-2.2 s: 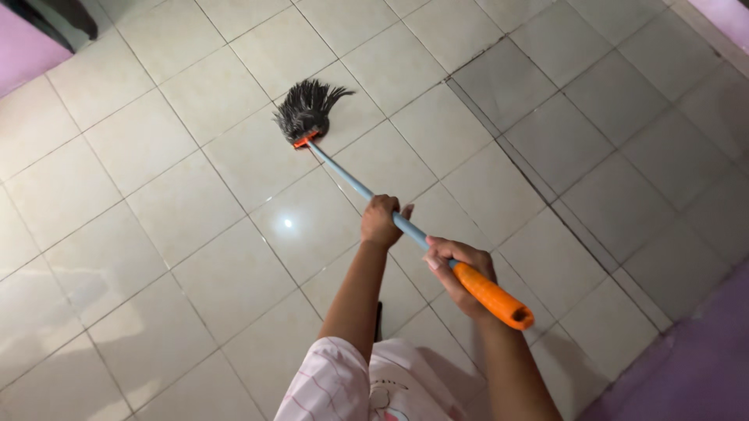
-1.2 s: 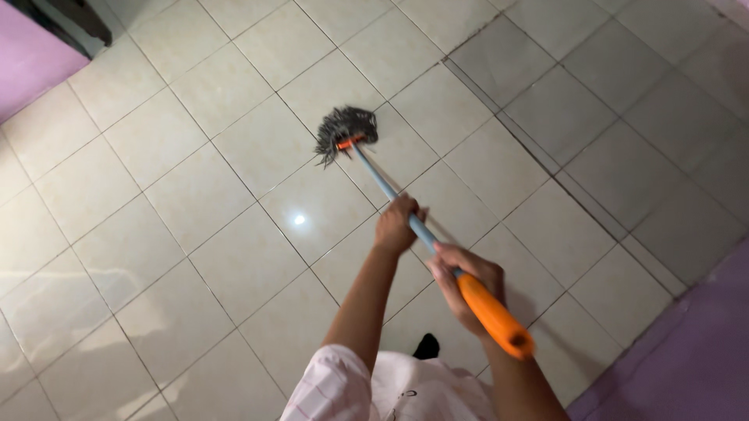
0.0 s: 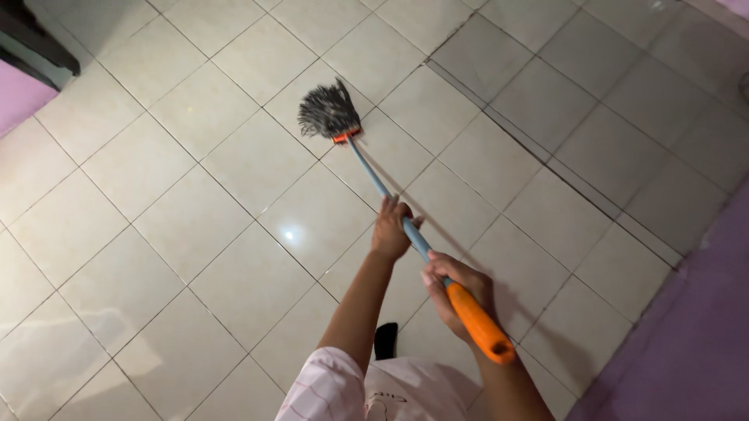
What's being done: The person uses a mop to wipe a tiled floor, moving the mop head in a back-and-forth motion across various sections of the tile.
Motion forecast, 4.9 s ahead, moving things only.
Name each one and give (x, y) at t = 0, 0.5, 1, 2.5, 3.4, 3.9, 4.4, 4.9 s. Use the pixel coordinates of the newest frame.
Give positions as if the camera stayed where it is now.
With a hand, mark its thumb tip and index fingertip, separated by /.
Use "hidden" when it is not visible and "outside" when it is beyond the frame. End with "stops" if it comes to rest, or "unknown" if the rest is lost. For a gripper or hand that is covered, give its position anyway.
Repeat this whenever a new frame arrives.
string mop with orange grip: (383, 189) (458, 262) (429, 188) (492, 244) (480, 102) (492, 115) (562, 224) (600, 271)
left hand: (422, 218)/(408, 216) (500, 288)/(481, 287) (455, 220)/(435, 196) (509, 269)/(496, 263) (476, 146)/(470, 139) (489, 157)/(484, 149) (565, 259)/(548, 250) (588, 299)/(578, 290)
right hand: (428, 274)/(429, 268) (542, 372)/(542, 383) (458, 264)/(459, 258) (521, 338)/(527, 328) (487, 148)/(494, 143) (504, 165)/(511, 163) (594, 305)/(602, 299) (635, 366)/(641, 360)

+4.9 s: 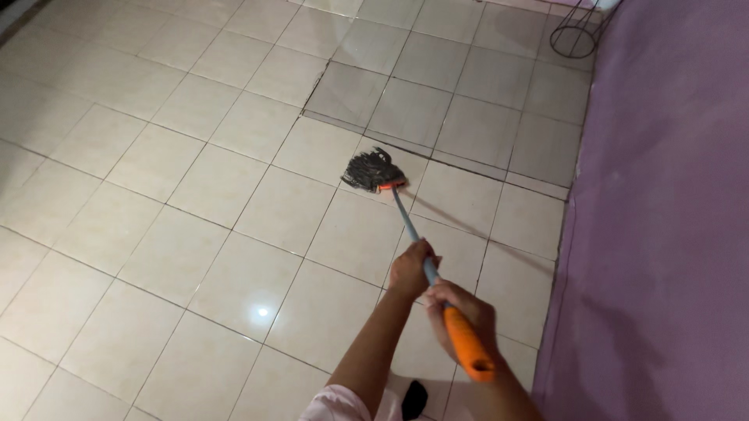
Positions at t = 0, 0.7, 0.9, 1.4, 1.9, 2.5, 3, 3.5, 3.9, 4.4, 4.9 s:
string mop with orange grip: (413, 233) (399, 140) (402, 133) (418, 153) (460, 237) (485, 257) (492, 198) (504, 208) (539, 285) (610, 382) (605, 358)
left hand: (439, 258)/(430, 254) (413, 180)/(406, 172) (415, 171)/(408, 163) (438, 188)/(427, 184) (493, 268)/(474, 265) (498, 284)/(488, 279) (496, 231)/(489, 223) (503, 244)/(494, 235) (544, 313)/(527, 307) (620, 409)/(600, 396) (616, 384)/(602, 381)
right hand: (429, 298)/(431, 290) (395, 171)/(401, 171) (398, 165)/(405, 164) (419, 195)/(427, 197) (478, 302)/(487, 296) (497, 327)/(503, 327) (503, 250)/(509, 252) (516, 267)/(525, 267) (568, 374)/(579, 377) outside outside

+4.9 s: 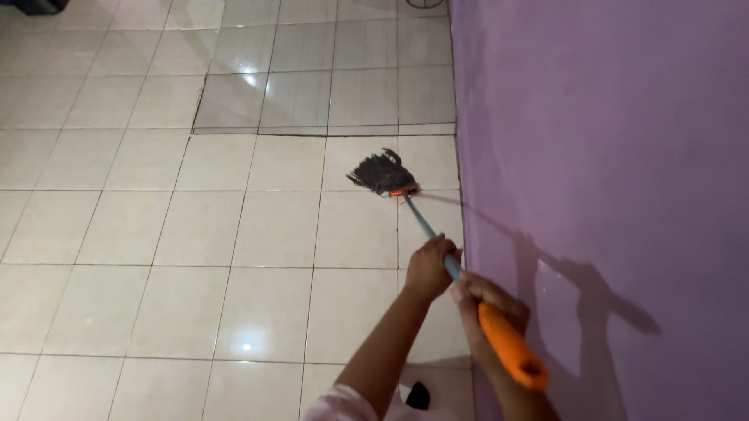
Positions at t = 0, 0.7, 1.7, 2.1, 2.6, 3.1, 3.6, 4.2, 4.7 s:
string mop with orange grip: (428, 230) (410, 178) (451, 170) (469, 220) (476, 261) (478, 236) (426, 302) (371, 314) (353, 278)
left hand: (460, 253)/(451, 256) (430, 204)/(422, 200) (467, 209)/(456, 194) (488, 261)/(472, 250) (485, 291)/(476, 292) (485, 259)/(477, 257) (451, 323)/(442, 324) (400, 331)/(396, 326) (378, 293)/(374, 293)
right hand: (460, 289)/(462, 280) (408, 230)/(411, 231) (454, 223)/(456, 227) (469, 292)/(473, 292) (475, 344)/(480, 346) (482, 296)/(492, 297) (438, 396)/(440, 384) (376, 412)/(378, 398) (353, 362)/(354, 353)

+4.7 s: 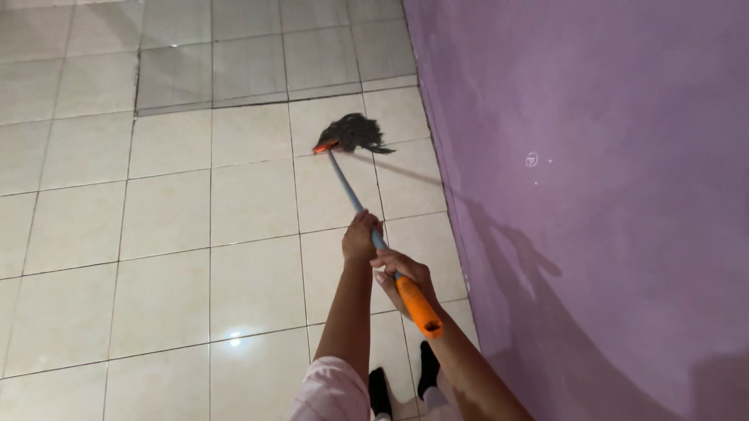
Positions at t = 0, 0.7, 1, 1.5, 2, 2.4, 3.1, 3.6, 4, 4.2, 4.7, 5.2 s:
string mop with orange grip: (357, 205) (362, 207) (410, 196) (439, 209) (307, 237) (219, 284) (242, 333) (289, 393) (219, 352) (174, 341) (97, 332) (117, 365)
left hand: (380, 223)/(376, 225) (386, 222)/(383, 222) (428, 219)/(425, 218) (461, 232)/(450, 233) (343, 246)/(337, 249) (269, 279)/(265, 283) (299, 311)/(293, 320) (341, 355)/(340, 361) (271, 325)/(271, 330) (232, 317)/(232, 323) (167, 320)/(159, 325) (202, 341)/(189, 353)
right hand: (377, 273)/(377, 263) (405, 265)/(409, 265) (444, 260)/(448, 260) (444, 277)/(452, 278) (326, 316)/(336, 318) (259, 352)/(268, 351) (294, 407)/(288, 397) outside (288, 408)/(281, 398) (228, 399)/(229, 397) (145, 384)/(154, 378) outside

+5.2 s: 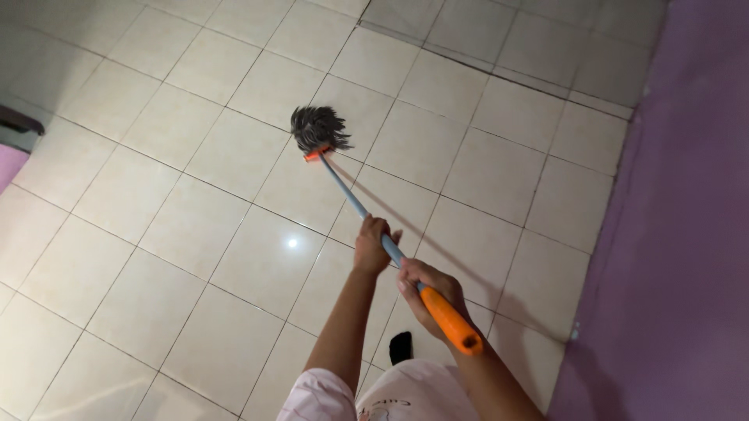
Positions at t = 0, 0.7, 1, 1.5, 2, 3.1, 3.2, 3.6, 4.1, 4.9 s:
string mop with orange grip: (362, 209) (495, 319) (483, 285) (467, 184) (475, 178) (515, 274) (514, 262) (511, 203) (524, 183) (596, 370)
left hand: (400, 231)/(385, 234) (532, 349)/(509, 347) (501, 311)/(490, 310) (468, 223)/(468, 195) (480, 215)/(478, 200) (534, 310)/(518, 313) (527, 294)/(513, 297) (498, 236)/(495, 223) (504, 213)/(503, 203) (581, 402)/(563, 388)
right hand: (401, 281)/(401, 267) outside (510, 394)/(511, 388) (460, 226)/(465, 223) (476, 223)/(482, 225) (547, 394)/(554, 406) (530, 362)/(533, 374) (477, 266)/(489, 286) (489, 232)/(504, 251) outside

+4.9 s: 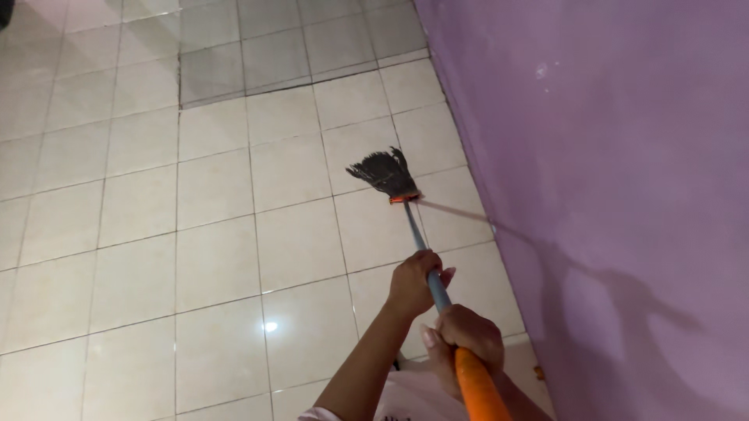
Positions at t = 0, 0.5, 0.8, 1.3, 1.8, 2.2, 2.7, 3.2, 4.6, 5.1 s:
string mop with orange grip: (419, 241) (422, 212) (414, 162) (417, 137) (458, 172) (482, 190) (470, 152) (486, 169) (288, 249) (210, 269)
left hand: (450, 271)/(436, 272) (438, 239)/(433, 237) (433, 193)/(424, 181) (424, 172)/(420, 160) (491, 210)/(479, 213) (515, 229)/(505, 226) (482, 194)/(480, 184) (490, 208)/(498, 197) (333, 253)/(328, 262) (263, 264)/(261, 271)
right hand: (427, 326)/(451, 348) (417, 284)/(433, 298) (404, 204)/(416, 213) (407, 169)/(417, 177) (479, 221)/(491, 236) (513, 250)/(521, 263) (469, 192)/(481, 200) (499, 215)/(512, 226) (319, 321)/(331, 317) (244, 330)/(252, 324)

